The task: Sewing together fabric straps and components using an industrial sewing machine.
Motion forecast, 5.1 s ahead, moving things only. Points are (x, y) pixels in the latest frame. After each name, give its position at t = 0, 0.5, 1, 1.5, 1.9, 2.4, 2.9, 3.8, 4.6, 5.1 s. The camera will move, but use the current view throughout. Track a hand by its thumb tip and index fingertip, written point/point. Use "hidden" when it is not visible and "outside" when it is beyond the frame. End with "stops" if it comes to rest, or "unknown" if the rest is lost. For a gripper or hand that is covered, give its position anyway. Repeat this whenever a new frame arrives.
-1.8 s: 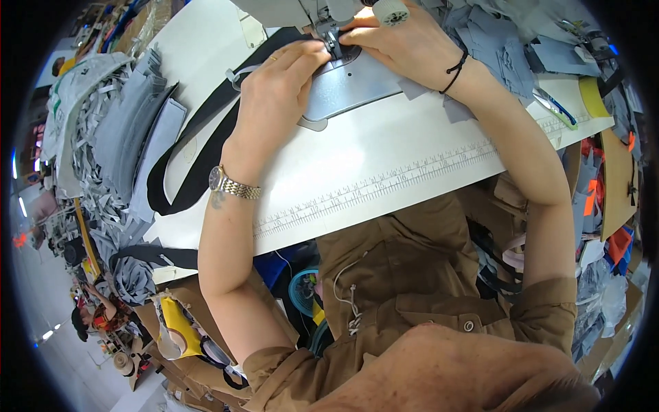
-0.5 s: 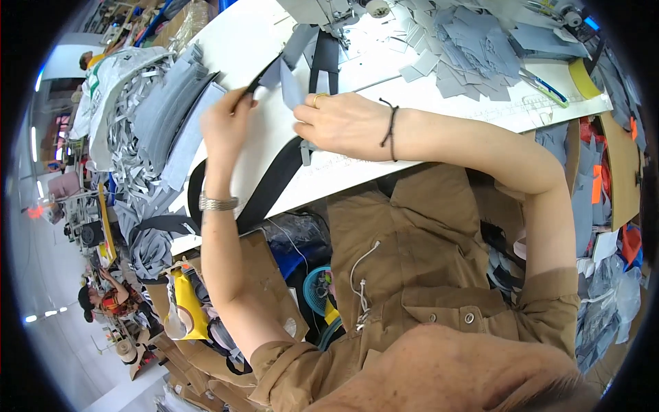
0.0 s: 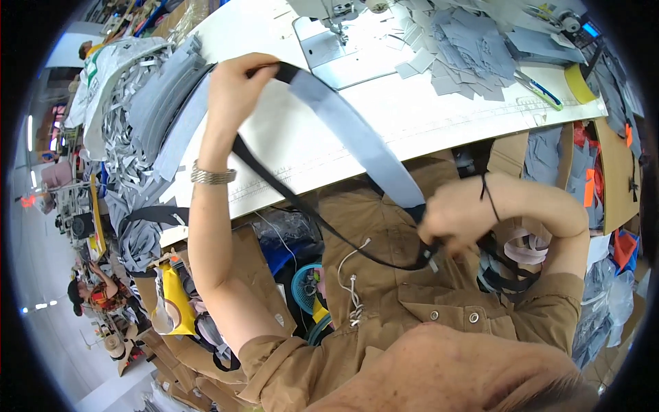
black strap loop with grey panel: (345, 129) (357, 141) (363, 152) (363, 122) (356, 118) (358, 116) (354, 101) (347, 94) (342, 96) (355, 114)
left hand: (271, 68)/(274, 61) (306, 77)/(311, 73) (346, 121)/(346, 107) (337, 61)/(334, 45) (334, 54)/(330, 38) (339, 74)/(345, 60) (335, 63)/(336, 49) (335, 62)/(338, 49) (326, 64)/(333, 44) (339, 80)/(340, 68)
right hand: (453, 246)/(441, 238) (395, 151)/(379, 143) (389, 154)/(383, 146) (375, 83)/(368, 76) (374, 82)/(363, 71) (384, 103)/(368, 88) (379, 97)/(366, 83) (390, 45)/(374, 37) (353, 64)/(344, 56) (380, 112)/(373, 97)

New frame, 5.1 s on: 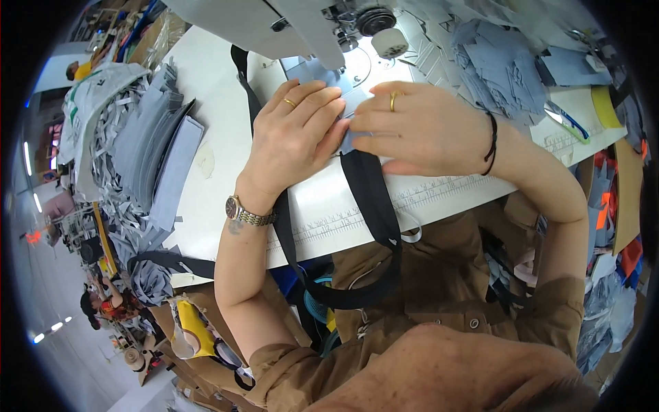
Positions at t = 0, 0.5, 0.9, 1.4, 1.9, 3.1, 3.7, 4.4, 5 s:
black strap loop with grey panel: (358, 165) (355, 160) (361, 165) (355, 142) (352, 133) (383, 167) (370, 169) (348, 198) (364, 168)
left hand: (338, 118)/(337, 105) (330, 123)/(343, 108) (344, 129)/(347, 109) (328, 98)/(330, 78) (321, 86)/(323, 68) (261, 175)/(282, 147) (334, 154)/(327, 120) (325, 161)/(317, 118) (336, 129)/(322, 88)
right hand: (388, 159)/(379, 145) (388, 152)/(369, 139) (389, 154)/(385, 145) (374, 128)/(354, 107) (372, 123)/(351, 92) (518, 254)/(527, 245) (394, 181)/(383, 146) (318, 181)/(279, 141) (374, 141)/(366, 134)

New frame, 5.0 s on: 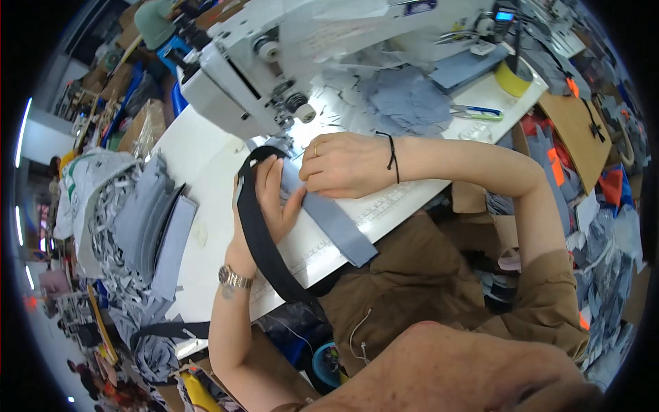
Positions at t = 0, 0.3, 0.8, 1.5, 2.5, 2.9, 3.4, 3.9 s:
black strap loop with grey panel: (324, 214) (324, 211) (324, 213) (321, 209) (316, 206) (316, 205) (311, 206) (300, 214)
left hand: (297, 190)/(280, 160) (297, 184)/(279, 158) (299, 181)/(282, 151) (297, 185)/(293, 164) (289, 182)/(287, 169) (294, 187)/(292, 167) (280, 176)/(286, 159) (279, 184)/(274, 155)
right hand: (325, 191)/(318, 187) (328, 187)/(322, 181) (329, 179)/(325, 176) (323, 168)/(318, 167) (335, 193)/(322, 187) (325, 189)/(316, 173) (325, 186)/(304, 167) (318, 181)/(314, 175)

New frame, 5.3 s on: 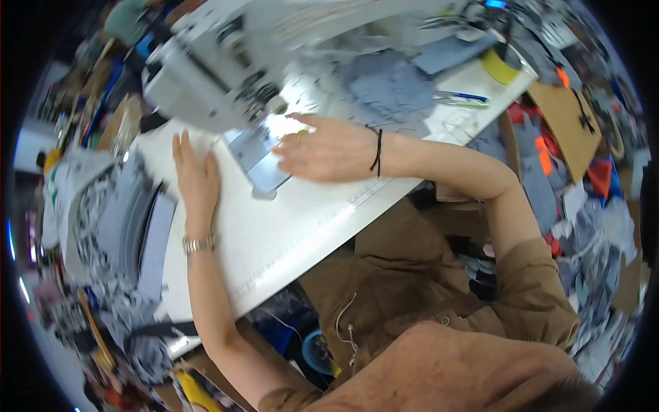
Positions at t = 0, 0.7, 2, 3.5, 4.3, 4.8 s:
thin grey fabric strip: hidden (397, 100) (231, 235) (231, 235) (254, 199) (206, 210)
left hand: (206, 153)/(184, 131) (277, 175)/(289, 176) (357, 71)/(359, 68) (370, 84)/(361, 70) (248, 181)/(252, 168) (257, 168)/(262, 157)
right hand: (305, 162)/(294, 153) (386, 177)/(367, 166) (382, 106)/(384, 96) (379, 103)/(380, 91) (304, 200)/(294, 179) (302, 170)/(289, 153)

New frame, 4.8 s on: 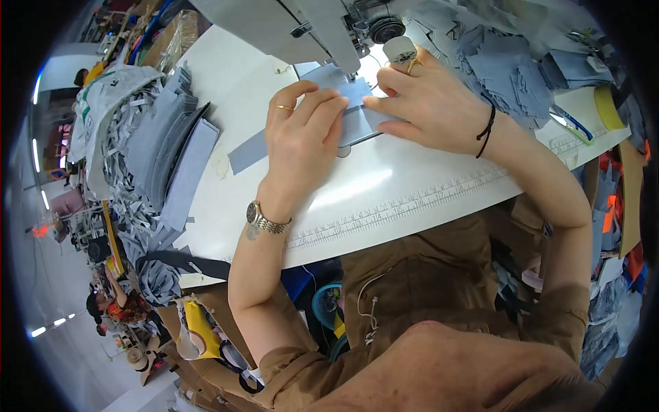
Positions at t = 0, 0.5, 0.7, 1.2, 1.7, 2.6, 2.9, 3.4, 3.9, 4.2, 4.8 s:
black webbing strap: (187, 263) (187, 263) (187, 263) (187, 263) (187, 263) (228, 179) (233, 175) (235, 173) (220, 188) (235, 170) (215, 196)
thin grey fabric strip: (257, 149) (264, 141) (262, 141) (259, 140) (269, 134) (246, 139) (244, 138) (244, 141) (236, 148) (241, 142) (247, 136)
light grey fabric panel: (189, 172) (189, 172) (189, 172) (189, 172) (189, 172) (189, 172) (189, 172) (189, 172) (189, 172) (180, 190) (264, 145)
right hand: (385, 129)/(375, 104) (380, 129)/(371, 105) (383, 125)/(364, 101) (389, 109)/(368, 92) (389, 103)/(373, 85) (386, 126)/(379, 107) (389, 120)/(377, 104) (387, 124)/(375, 100) (396, 118)/(373, 89) (399, 116)/(378, 88) (395, 123)/(373, 94)

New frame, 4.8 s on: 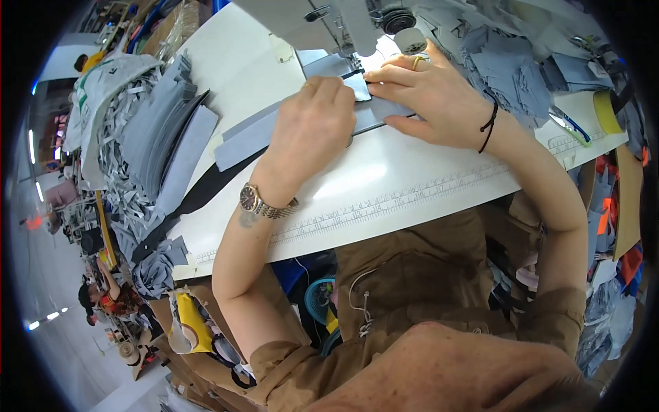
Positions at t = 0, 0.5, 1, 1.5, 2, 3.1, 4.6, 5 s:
black webbing strap: (211, 183) (220, 171) (218, 174) (219, 175) (219, 167) (198, 181) (198, 181) (210, 185)
thin grey fabric strip: (247, 123) (249, 116) (248, 117) hidden hidden hidden (338, 152) (326, 106)
light grey fabric panel: (263, 134) (264, 125) (260, 127) (259, 126) (259, 117) (281, 81) stops
left hand: (340, 112)/(342, 103) (341, 106)/(357, 85) (342, 98)/(356, 81) (341, 100)/(355, 85) (333, 103)/(353, 85) (313, 131)/(318, 116) (324, 153)/(344, 129) (318, 126)/(306, 116)
right hand: (394, 116)/(374, 87) (393, 119)/(374, 89) (392, 112)/(374, 85) (393, 106)/(373, 83) (388, 107)/(369, 81) (393, 97)/(376, 87) (392, 220)/(355, 219) (379, 154)/(347, 131)

